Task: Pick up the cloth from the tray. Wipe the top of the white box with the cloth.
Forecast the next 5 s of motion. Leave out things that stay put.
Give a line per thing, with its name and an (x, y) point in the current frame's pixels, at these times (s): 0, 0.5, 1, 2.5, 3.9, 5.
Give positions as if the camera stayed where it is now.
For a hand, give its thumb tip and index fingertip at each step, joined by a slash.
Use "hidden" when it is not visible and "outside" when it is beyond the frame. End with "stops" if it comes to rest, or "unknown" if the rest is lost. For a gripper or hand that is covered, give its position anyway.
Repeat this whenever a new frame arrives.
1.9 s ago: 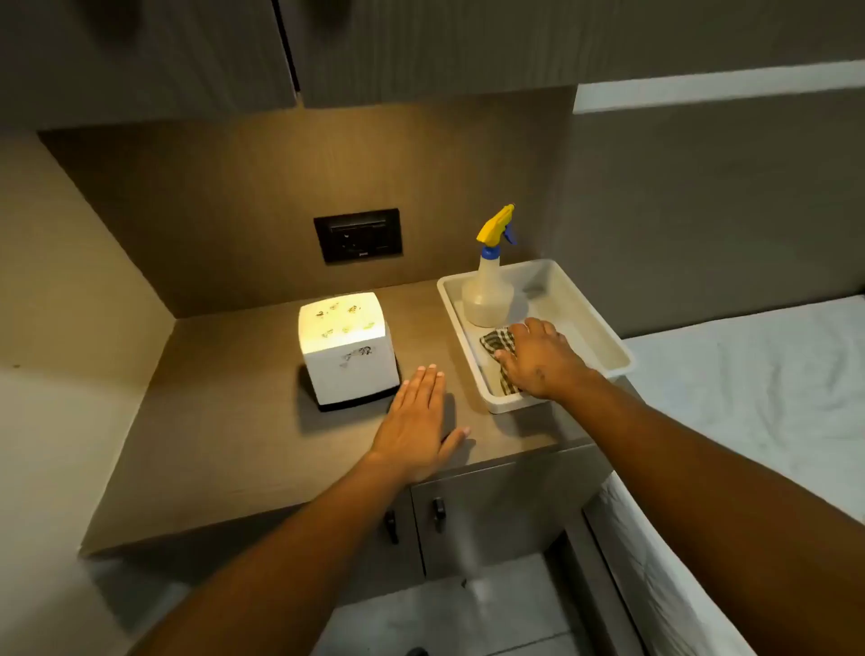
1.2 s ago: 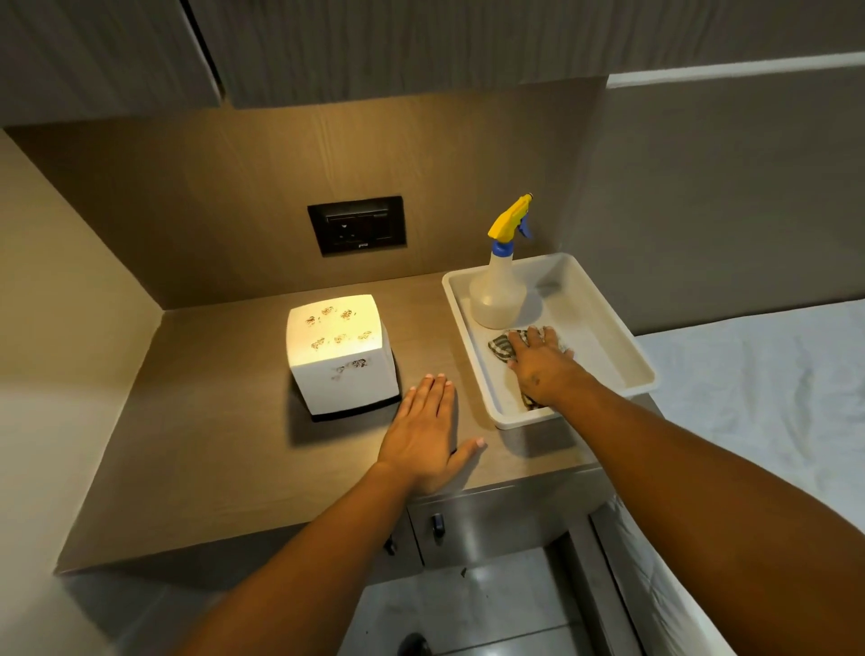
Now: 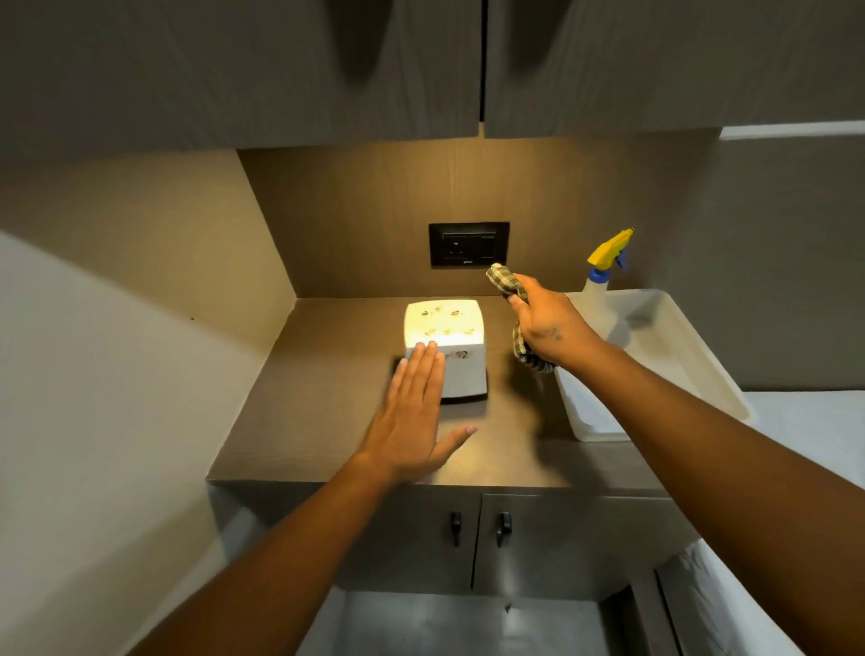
checkered cloth: (518, 317) (460, 307) (446, 304) (448, 308) (447, 319) (516, 345)
left hand: (475, 421)/(441, 350) (443, 391)/(409, 307) (440, 390)/(421, 326) (447, 385)/(424, 330) (446, 382)/(423, 331) (434, 391)/(402, 294)
right hand: (512, 295)/(514, 272) (458, 313)/(466, 287) (445, 316)/(449, 290) (407, 323)/(408, 302) (414, 340)/(411, 314) (540, 331)/(539, 322)

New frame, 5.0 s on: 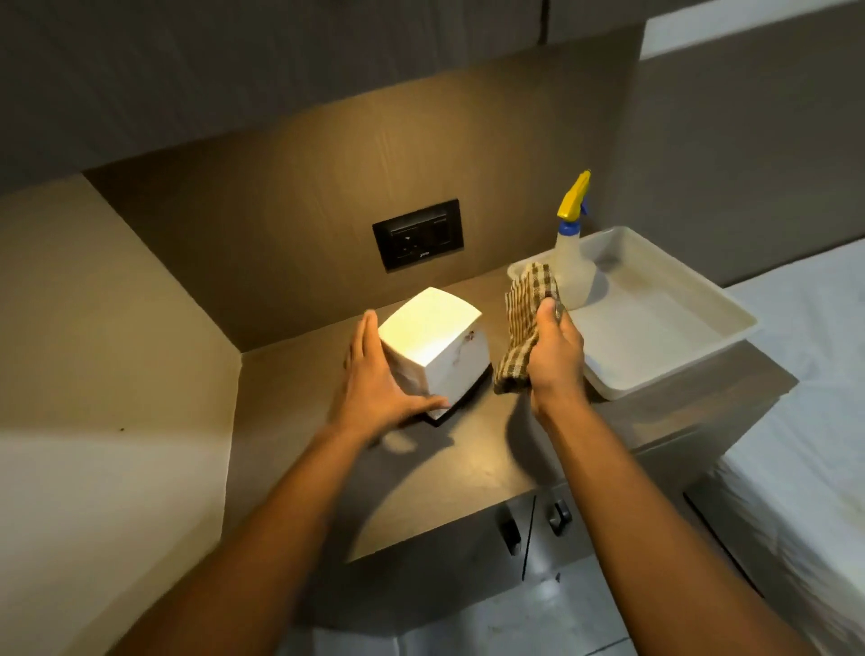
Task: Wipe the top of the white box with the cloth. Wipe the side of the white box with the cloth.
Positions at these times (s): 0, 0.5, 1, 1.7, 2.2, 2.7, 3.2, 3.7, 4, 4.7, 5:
checkered cloth: (523, 325) (479, 382) (463, 370) (463, 331) (462, 333) (459, 327) (451, 352) (452, 352) (454, 370) (457, 350) (458, 326)
left hand: (451, 405)/(374, 309) (446, 394)/(459, 287) (445, 400)/(438, 283) (442, 394)/(436, 282) (442, 398)/(436, 281) (442, 397)/(434, 281) (444, 399)/(432, 282) (439, 399)/(432, 282) (436, 400)/(433, 281) (439, 399)/(429, 283) (449, 395)/(420, 284)
right hand: (547, 301)/(536, 292) (498, 357)/(483, 356) (477, 348)/(467, 343) (471, 324)/(460, 321) (474, 321)/(463, 322) (469, 307)/(464, 297) (452, 359)/(465, 325) (455, 359)/(466, 333) (455, 375)/(465, 352) (461, 356)/(459, 340) (468, 309)/(452, 318)

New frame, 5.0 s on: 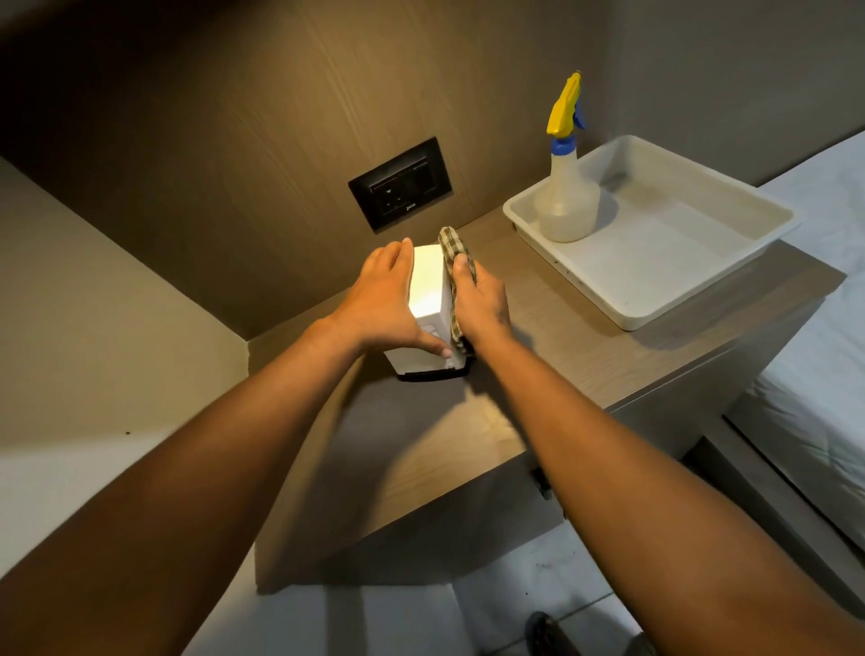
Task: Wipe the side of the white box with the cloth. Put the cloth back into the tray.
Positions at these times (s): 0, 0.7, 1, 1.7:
checkered cloth: (454, 277) (454, 295) (457, 292) (651, 207)
left hand: (454, 351)/(406, 238) (463, 340)/(388, 245) (461, 346)/(389, 243) (590, 273)/(511, 216)
right hand: (461, 256)/(446, 270) (456, 270)/(438, 282) (461, 260)/(444, 267) (642, 173)/(638, 198)

